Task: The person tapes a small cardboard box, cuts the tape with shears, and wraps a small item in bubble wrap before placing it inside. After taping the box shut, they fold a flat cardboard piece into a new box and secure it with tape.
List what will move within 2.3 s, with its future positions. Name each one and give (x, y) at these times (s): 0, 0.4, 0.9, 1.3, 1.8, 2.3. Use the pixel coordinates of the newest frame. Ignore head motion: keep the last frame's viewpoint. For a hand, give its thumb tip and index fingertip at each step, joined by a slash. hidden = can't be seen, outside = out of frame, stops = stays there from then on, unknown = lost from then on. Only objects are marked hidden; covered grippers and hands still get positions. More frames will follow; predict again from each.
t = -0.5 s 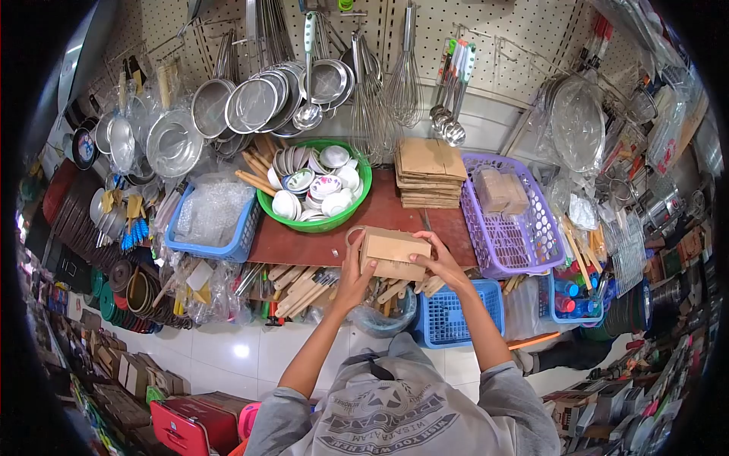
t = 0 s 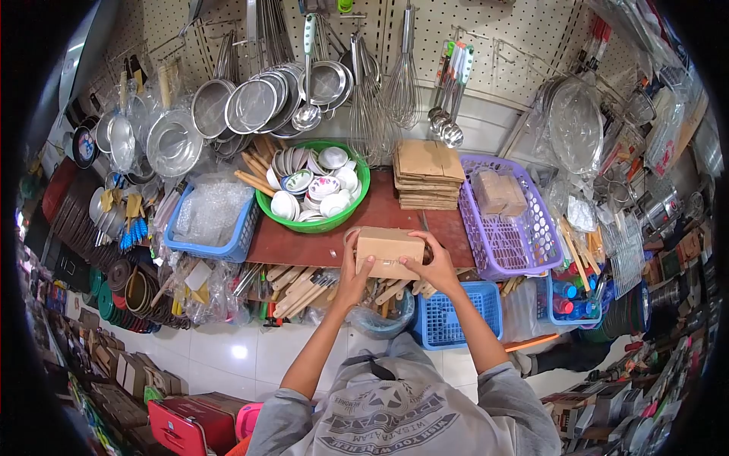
small brown cardboard box: (390, 253) (387, 249) (388, 247) (391, 246) (400, 243) (404, 218)
left hand: (372, 256)/(360, 232) (370, 251)/(356, 229) (381, 251)/(359, 227) (388, 258)/(364, 226) (387, 254)/(370, 226) (389, 244)/(379, 212)
right hand: (403, 261)/(411, 236) (400, 255)/(407, 231) (401, 252)/(409, 229) (405, 251)/(411, 228) (412, 248)/(419, 226) (415, 245)/(428, 201)

